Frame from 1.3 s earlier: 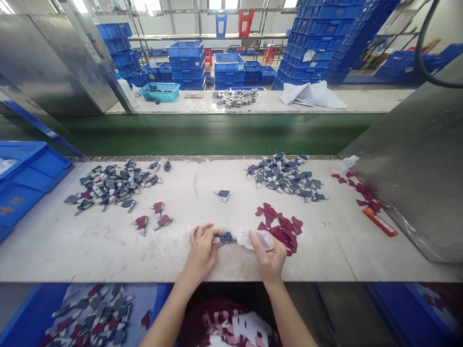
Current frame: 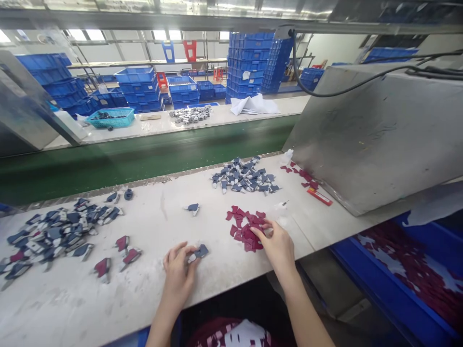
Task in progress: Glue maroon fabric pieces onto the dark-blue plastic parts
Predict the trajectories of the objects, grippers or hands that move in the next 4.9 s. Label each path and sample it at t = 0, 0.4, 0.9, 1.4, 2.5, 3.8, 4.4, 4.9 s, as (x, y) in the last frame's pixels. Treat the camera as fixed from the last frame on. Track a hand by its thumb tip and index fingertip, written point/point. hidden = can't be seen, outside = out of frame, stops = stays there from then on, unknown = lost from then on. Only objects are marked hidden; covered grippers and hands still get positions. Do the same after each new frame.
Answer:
dark-blue plastic part: (200, 253) (202, 249) (220, 245) (224, 249) (228, 258) (226, 252) (228, 271) (221, 266)
maroon fabric piece: hidden (247, 233) (226, 249) (226, 254) (233, 262) (229, 257) (226, 266) (223, 265)
left hand: (194, 258)/(197, 253) (199, 253)/(199, 245) (215, 254)/(219, 242) (222, 261)/(221, 246) (233, 265)/(227, 255) (225, 268)/(221, 257) (223, 277)/(226, 265) (220, 274)/(216, 260)
right hand: (253, 227)/(261, 223) (246, 230)/(247, 231) (227, 247)/(231, 249) (229, 252)/(231, 254) (234, 260)/(229, 251) (226, 253)/(219, 247) (234, 266)/(221, 271) (224, 275)/(223, 243)

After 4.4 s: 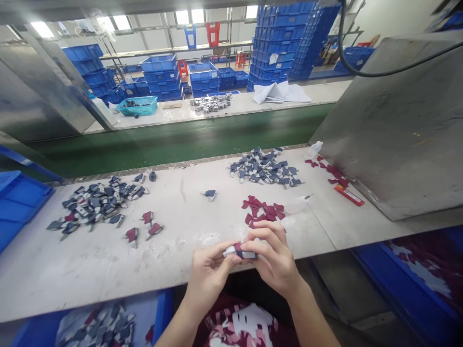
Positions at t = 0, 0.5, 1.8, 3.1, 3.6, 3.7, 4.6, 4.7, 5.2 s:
translucent glue bottle: (297, 204) (297, 204) hidden (246, 231) (246, 233) (247, 233) (240, 236) stops
dark-blue plastic part: (242, 252) (236, 247) hidden (168, 226) stops
maroon fabric piece: (241, 247) (238, 246) hidden (169, 224) stops
dark-blue plastic part: (210, 194) (210, 194) (211, 194) (220, 230) stops
left hand: (240, 253)/(242, 245) (236, 251)/(232, 239) (209, 196)/(214, 191) (219, 233)/(219, 230) stops
right hand: (250, 246)/(238, 249) (239, 253)/(241, 224) unknown

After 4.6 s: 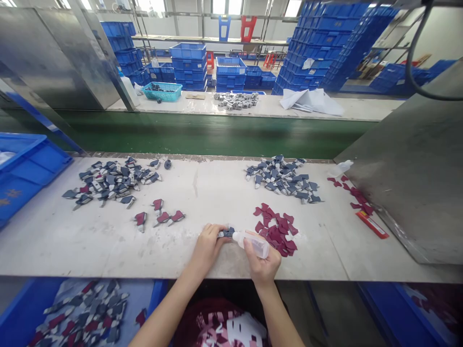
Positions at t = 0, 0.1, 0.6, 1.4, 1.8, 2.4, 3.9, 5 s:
translucent glue bottle: (254, 244) (254, 244) (256, 243) (328, 229) stops
dark-blue plastic part: (227, 232) (227, 232) (228, 233) (227, 232) (228, 232) (243, 237) (251, 258) (251, 248)
maroon fabric piece: hidden hidden hidden hidden hidden (259, 240) (257, 264) (251, 254)
left hand: (227, 235)/(228, 233) (228, 235)/(228, 233) (227, 235)/(228, 232) (225, 236)/(226, 232) (227, 236)/(227, 232) (248, 246)/(243, 232) (259, 272)/(255, 252) (249, 260)/(255, 247)
right hand: (245, 240)/(245, 235) (246, 239)/(245, 234) (249, 239)/(247, 235) (311, 227)/(337, 222) (292, 237)/(295, 228) (261, 242)/(261, 242) (263, 260)/(255, 255) (254, 249)/(248, 241)

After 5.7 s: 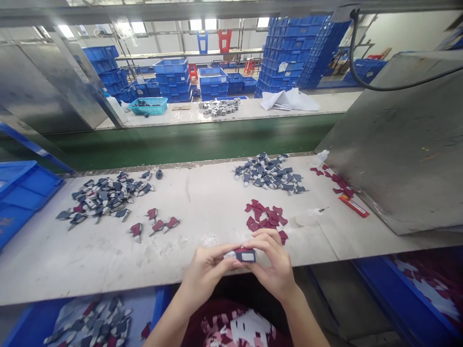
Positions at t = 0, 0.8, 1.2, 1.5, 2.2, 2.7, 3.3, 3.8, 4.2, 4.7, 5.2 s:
translucent glue bottle: (309, 217) (309, 217) (309, 217) (309, 217) (336, 241) (267, 240) (254, 234) (255, 234) (259, 239) (251, 238) (249, 236)
dark-blue plastic part: (243, 255) (242, 253) (190, 227) (188, 223) (184, 213) stops
maroon fabric piece: (243, 251) (245, 252) (192, 226) (189, 221) (183, 212) stops
dark-blue plastic part: hidden hidden hidden hidden (234, 190) (227, 228) stops
left hand: (241, 259)/(247, 247) (248, 255)/(249, 247) (194, 228)/(195, 227) (191, 205)/(191, 205) (229, 195)/(232, 192) (220, 233)/(223, 228) stops
right hand: (241, 253)/(242, 250) (244, 253)/(246, 260) (276, 233)/(279, 230) (292, 223)/(297, 219) (320, 233)/(329, 231) (256, 235)/(261, 235) (244, 231)/(250, 231) (245, 231)/(250, 231) (249, 232)/(253, 238) (242, 233)/(248, 237) (239, 233)/(244, 234)

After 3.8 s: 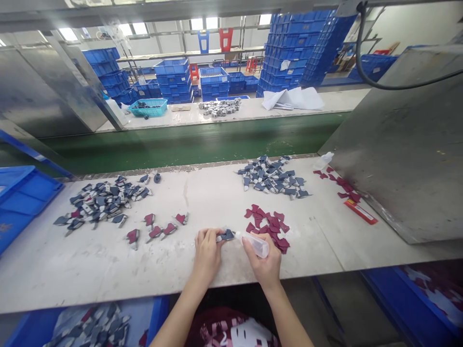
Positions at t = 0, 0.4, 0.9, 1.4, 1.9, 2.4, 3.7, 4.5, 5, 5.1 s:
translucent glue bottle: (254, 244) (259, 249) (250, 248) (248, 246) (252, 247) (254, 246) (301, 219) stops
left hand: (220, 240)/(223, 234) (220, 240)/(223, 235) (221, 240)/(223, 234) (220, 240)/(224, 235) (220, 241)/(224, 235) (220, 240)/(224, 235) (221, 239)/(223, 234) (222, 246)/(225, 235) (227, 250)/(228, 239) (229, 249)/(228, 238)
right hand: (245, 239)/(250, 240) (248, 241)/(253, 247) (240, 242)/(247, 245) (237, 242)/(244, 242) (243, 240)/(249, 247) (246, 239)/(251, 247) (277, 228)/(290, 230) (235, 244)/(231, 239) (237, 245)/(238, 247) (237, 246)/(237, 250)

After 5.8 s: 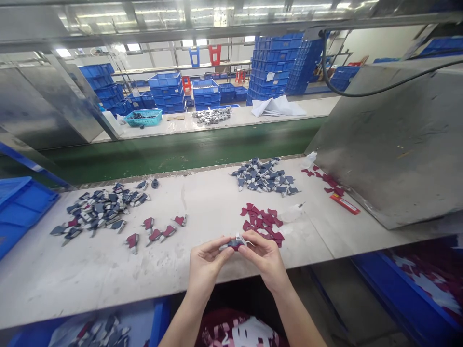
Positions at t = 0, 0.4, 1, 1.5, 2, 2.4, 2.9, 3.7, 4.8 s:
dark-blue plastic part: (235, 242) (241, 243) (241, 243) (238, 244) (236, 243) (237, 244) (239, 248) (243, 258) (235, 242)
left hand: (235, 248)/(231, 238) (238, 250)/(238, 239) (239, 252)/(237, 241) (235, 253)/(233, 241) (236, 251)/(233, 240) (238, 250)/(235, 240) (235, 248)/(238, 239) (241, 255)/(243, 252) (235, 250)/(232, 238)
right hand: (239, 246)/(235, 240) (244, 247)/(237, 238) (244, 246)/(237, 240) (242, 246)/(235, 238) (243, 245)/(235, 234) (242, 241)/(235, 232) (237, 252)/(239, 237) (239, 258)/(239, 249) (242, 248)/(236, 236)

